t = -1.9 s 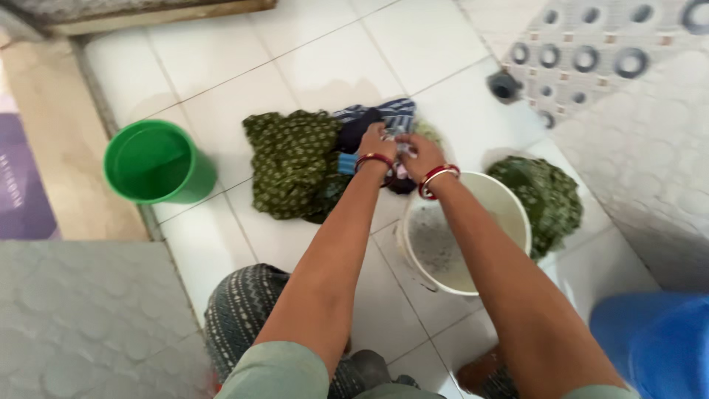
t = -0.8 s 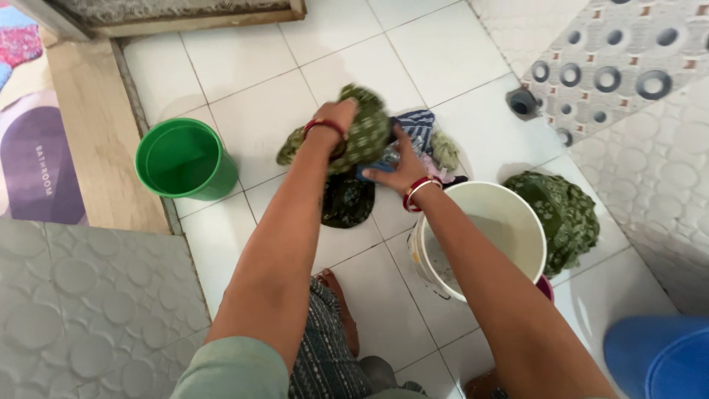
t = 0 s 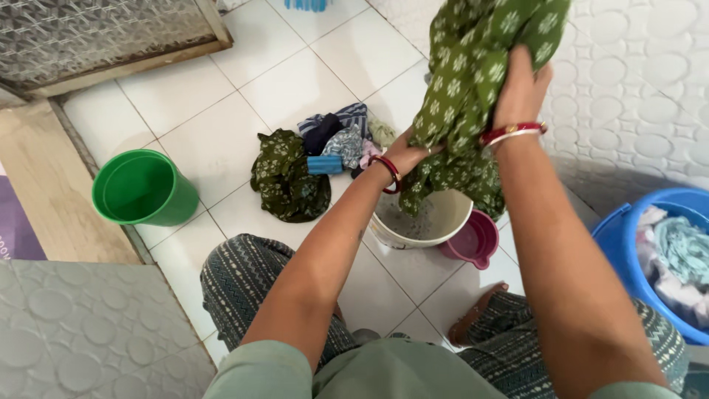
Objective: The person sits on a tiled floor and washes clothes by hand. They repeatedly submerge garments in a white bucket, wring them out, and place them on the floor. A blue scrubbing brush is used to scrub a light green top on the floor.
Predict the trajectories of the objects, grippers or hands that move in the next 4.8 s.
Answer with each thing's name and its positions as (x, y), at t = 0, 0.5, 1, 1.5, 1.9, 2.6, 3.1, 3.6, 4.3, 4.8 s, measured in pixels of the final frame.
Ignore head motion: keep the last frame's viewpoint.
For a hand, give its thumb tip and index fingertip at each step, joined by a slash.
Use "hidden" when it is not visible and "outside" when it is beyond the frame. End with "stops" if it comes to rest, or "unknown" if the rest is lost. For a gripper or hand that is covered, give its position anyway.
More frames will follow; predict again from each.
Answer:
green small-print garment: (476, 89) (410, 210) (412, 204) (412, 204) (412, 204) (412, 204) (412, 204) hidden hidden hidden
dark green floral garment: (288, 177) (288, 177) (288, 177) (294, 147) (289, 148) (314, 75) (430, 155) (422, 192) (403, 192) (397, 207)
left hand: (439, 151)/(420, 123) (392, 193)/(394, 158) (349, 152)/(348, 140) (304, 180)/(301, 174) (295, 170)/(290, 171) (284, 49)/(288, 49) (419, 105)/(423, 109) (406, 192)/(402, 185) (398, 235)/(396, 204) (398, 227)/(389, 214)
right hand: (518, 55)/(525, 55) (420, 198)/(436, 170) (362, 166)/(358, 159) (324, 180)/(323, 174) (330, 180)/(329, 174) (330, 152)/(366, 87) (437, 186)/(460, 155) (427, 207)/(431, 191) (395, 240)/(394, 216) (388, 250)/(388, 235)

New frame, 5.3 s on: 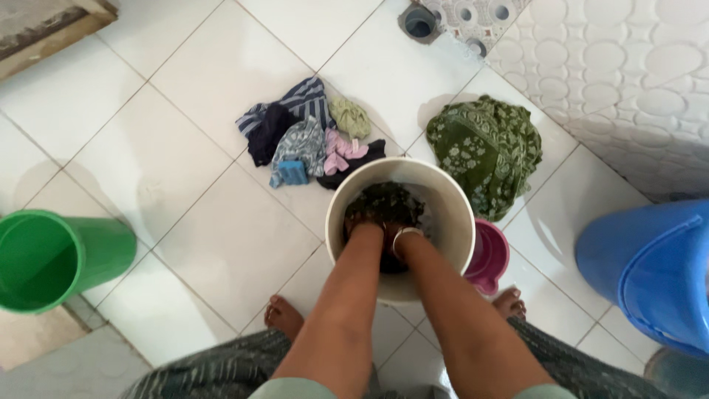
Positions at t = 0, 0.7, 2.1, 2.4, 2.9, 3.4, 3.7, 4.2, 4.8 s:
dark green floral garment: (387, 208) (375, 228) (396, 283) (391, 268) (380, 216) (384, 213) (382, 215) (379, 207) (392, 293)
left hand: (387, 228)/(379, 213) (352, 192)/(375, 153) (379, 222)/(393, 195) (378, 248)/(387, 230) (388, 230)/(379, 201) (379, 245)/(385, 224) (371, 245)/(373, 226) (367, 231)/(368, 216) (394, 205)/(398, 183)
right hand: (383, 245)/(386, 230) (384, 222)/(397, 182) (422, 241)/(416, 209) (412, 252)/(412, 234) (380, 238)/(402, 205) (378, 234)/(393, 223) (368, 237)/(392, 223) (366, 228)/(384, 214) (404, 219)/(405, 201)

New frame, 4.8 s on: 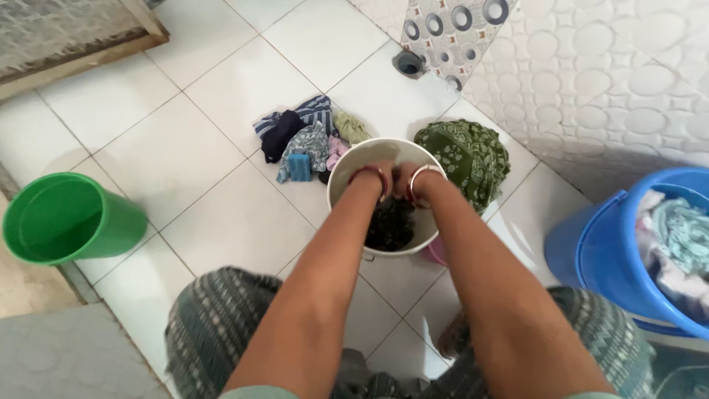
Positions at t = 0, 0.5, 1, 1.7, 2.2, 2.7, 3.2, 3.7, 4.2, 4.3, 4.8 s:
green floral garment with patterned border: (466, 158) (466, 158) (466, 158) (466, 158) (451, 161) (451, 146) (462, 83) (375, 197) (505, 113) stops
white bucket: (387, 197) (387, 197) (387, 197) (387, 197) (387, 197) (387, 197) (387, 197) (387, 197) (387, 197) (387, 197) (437, 145)
left hand: (387, 184)/(390, 170) (387, 168)/(397, 152) (391, 178)/(399, 168) (454, 152)/(457, 140) (442, 166)/(441, 152) (449, 163)/(450, 108) (445, 100)/(444, 44) (359, 227)/(357, 177) (353, 217)/(343, 202) (356, 211)/(347, 200) (394, 183)/(390, 155)
right hand: (394, 196)/(395, 185) (401, 169)/(395, 161) (413, 187)/(409, 174) (463, 171)/(462, 160) (448, 181)/(489, 152) (471, 140)/(469, 141) (508, 92)/(492, 61) (416, 191)/(414, 147) (369, 254)/(366, 243) (370, 250)/(363, 238) (424, 191)/(416, 182)

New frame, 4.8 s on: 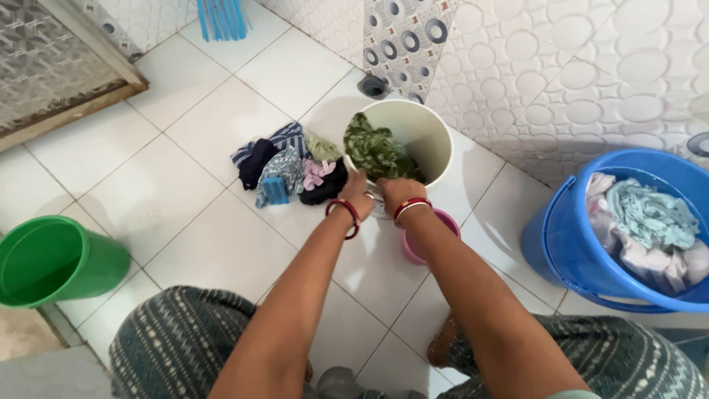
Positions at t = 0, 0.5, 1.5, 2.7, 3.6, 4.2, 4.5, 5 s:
white bucket: (398, 153) (471, 131) (490, 127) stops
pink plastic mug: (434, 235) (434, 235) (432, 230) (466, 223) stops
light green top: (322, 147) (322, 147) (322, 147) (322, 147) (266, 156) (249, 173) (259, 186) (308, 136)
blue scrubbing brush: (276, 191) (276, 191) (276, 191) (276, 191) (241, 206) (224, 223) (215, 232) (215, 232)
bundle of striped, blue, pink and black clothes: (282, 166) (282, 166) (282, 166) (282, 166) (244, 178) (214, 202) stops
left hand: (366, 194)/(360, 168) (431, 178)/(434, 147) (389, 244)/(396, 226) (351, 198)/(349, 186) (253, 189)/(241, 167) (246, 191)/(245, 160) (253, 179)/(251, 174) (300, 129)/(304, 127)
right hand: (390, 196)/(383, 189) (441, 161)/(439, 157) (407, 249)/(406, 229) (364, 210)/(371, 177) (276, 207)/(266, 170) (260, 204)/(252, 193) (278, 202)/(271, 196) (313, 162)/(324, 118)

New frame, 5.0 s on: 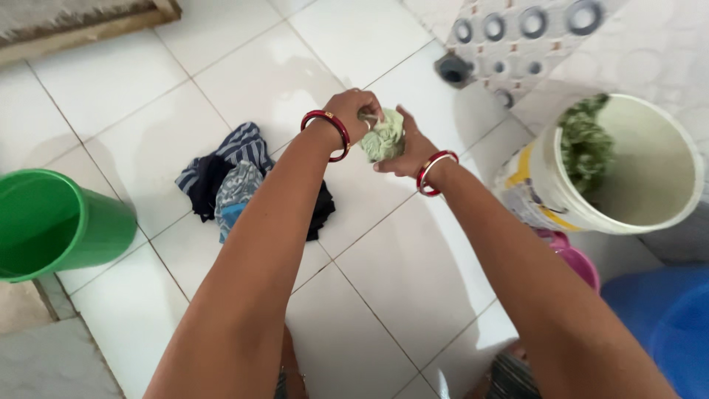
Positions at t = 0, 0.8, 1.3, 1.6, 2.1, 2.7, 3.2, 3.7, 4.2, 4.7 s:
light green top: (383, 136) (461, 201) (500, 192) (498, 165) (510, 180) (454, 181) (441, 218) (438, 199) (473, 176) (466, 167)
left hand: (371, 122)/(376, 121) (431, 113)/(447, 126) (491, 222)/(462, 181) (515, 191)/(471, 136) (479, 242)/(466, 174) (474, 123)/(464, 127) (501, 162)/(475, 147) (484, 132)/(451, 141) (402, 115)/(400, 111) (411, 113)/(403, 123)
right hand: (379, 167)/(400, 112) (519, 181)/(537, 174) (589, 143)/(585, 136) (559, 174)/(561, 169) (570, 152)/(554, 148) (498, 199)/(502, 146) (486, 209)/(486, 190) (498, 227)/(516, 182) (529, 216)/(525, 187) (571, 150)/(567, 158)

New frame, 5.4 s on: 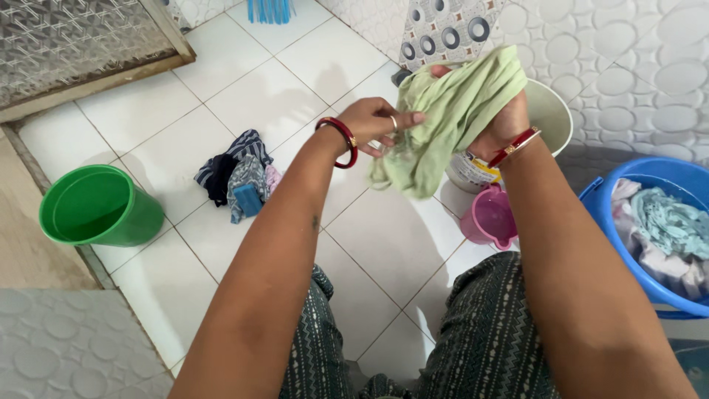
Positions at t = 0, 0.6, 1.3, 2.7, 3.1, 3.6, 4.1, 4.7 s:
light green top: (445, 120) (431, 120) (402, 114) (401, 135) (393, 130) (426, 119) (424, 140) (433, 151)
left hand: (420, 121)/(395, 126) (367, 65)/(378, 69) (374, 113)/(394, 48) (385, 102)/(406, 78) (395, 84)/(398, 77) (346, 110)/(340, 100) (411, 152)/(410, 125) (410, 127)/(400, 124)
right hand: (506, 52)/(438, 71) (473, 79)/(445, 92) (434, 137)/(430, 115) (433, 103)/(440, 82) (419, 125)/(418, 119) (477, 61)/(474, 62) (447, 77)/(449, 76) (444, 88)/(446, 79)

